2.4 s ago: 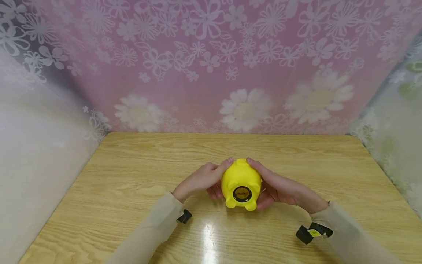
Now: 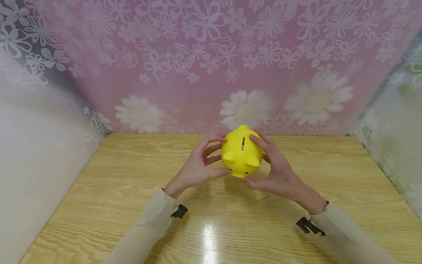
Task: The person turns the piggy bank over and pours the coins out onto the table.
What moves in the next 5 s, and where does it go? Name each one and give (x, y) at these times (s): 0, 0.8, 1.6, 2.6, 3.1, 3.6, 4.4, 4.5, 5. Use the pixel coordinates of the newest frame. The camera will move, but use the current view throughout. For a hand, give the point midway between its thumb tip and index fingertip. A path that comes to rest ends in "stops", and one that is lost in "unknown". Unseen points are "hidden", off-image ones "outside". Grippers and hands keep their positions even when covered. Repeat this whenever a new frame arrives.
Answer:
yellow piggy bank: (242, 152) (240, 165) (240, 156) (239, 173) (241, 179) (238, 161) (238, 151) (238, 151) (237, 164)
left hand: (232, 156) (234, 155) (237, 157) (237, 159) (236, 167) (234, 149) stops

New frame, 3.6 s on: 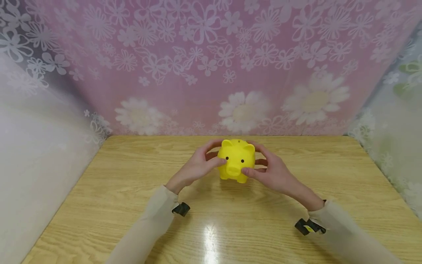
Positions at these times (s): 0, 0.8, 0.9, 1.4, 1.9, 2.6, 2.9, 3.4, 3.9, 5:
yellow piggy bank: (236, 161) (236, 151) (236, 151) (235, 164) (237, 174) (236, 150) (236, 147) (236, 149) (235, 158) (238, 185)
left hand: (232, 150) (230, 151) (230, 152) (231, 151) (233, 160) (230, 149) (229, 152) (229, 150) (230, 147) (232, 176)
right hand: (249, 155) (252, 157) (252, 157) (249, 155) (249, 163) (251, 150) (253, 154) (253, 152) (249, 152) (250, 175)

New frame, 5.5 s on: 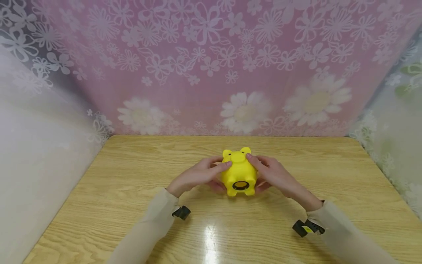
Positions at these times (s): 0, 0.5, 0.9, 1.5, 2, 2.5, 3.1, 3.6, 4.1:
yellow piggy bank: (239, 172) (239, 151) (239, 148) (240, 174) (239, 185) (239, 189) (238, 159) (239, 150) (238, 150)
left hand: (235, 163) (234, 154) (234, 154) (235, 160) (233, 176) (231, 182) (231, 155) stops
right hand: (250, 160) (254, 154) (255, 153) (252, 159) (253, 175) (253, 183) (253, 154) (256, 158) (255, 160)

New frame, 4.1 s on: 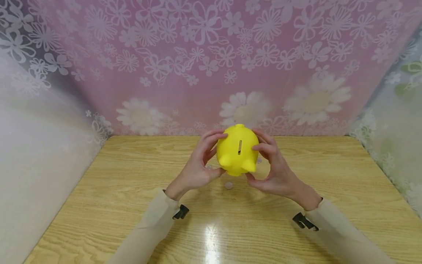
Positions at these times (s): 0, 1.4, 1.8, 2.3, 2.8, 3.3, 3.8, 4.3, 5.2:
yellow piggy bank: (237, 150) (239, 154) (239, 150) (238, 172) (239, 179) (241, 161) (241, 151) (239, 154) (241, 172)
left hand: (232, 154) (231, 154) (230, 155) (231, 159) (233, 168) (235, 155) (234, 152) (232, 153) (236, 163)
right hand: (254, 161) (253, 156) (253, 158) (250, 159) (249, 169) (254, 154) (256, 157) (254, 154) (254, 162)

